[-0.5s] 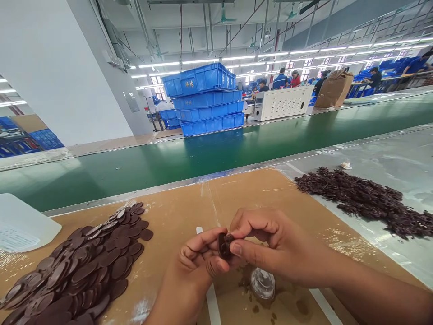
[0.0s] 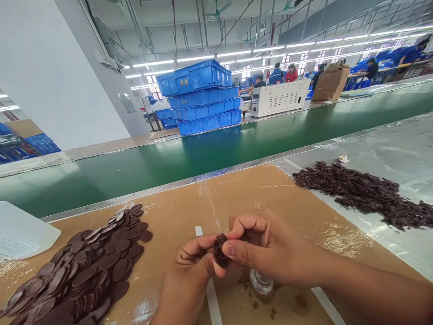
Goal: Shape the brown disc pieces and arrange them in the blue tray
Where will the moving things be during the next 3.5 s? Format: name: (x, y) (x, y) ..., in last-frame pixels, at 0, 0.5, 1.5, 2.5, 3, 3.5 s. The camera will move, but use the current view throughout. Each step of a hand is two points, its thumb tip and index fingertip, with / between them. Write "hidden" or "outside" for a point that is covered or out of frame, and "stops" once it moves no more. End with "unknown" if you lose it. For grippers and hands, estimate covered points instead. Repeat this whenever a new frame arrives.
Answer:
left hand: (229, 248)/(220, 240) (222, 249)/(212, 246) (224, 248)/(214, 239) (224, 247)/(215, 233) (221, 246)/(216, 236) (223, 249)/(218, 237)

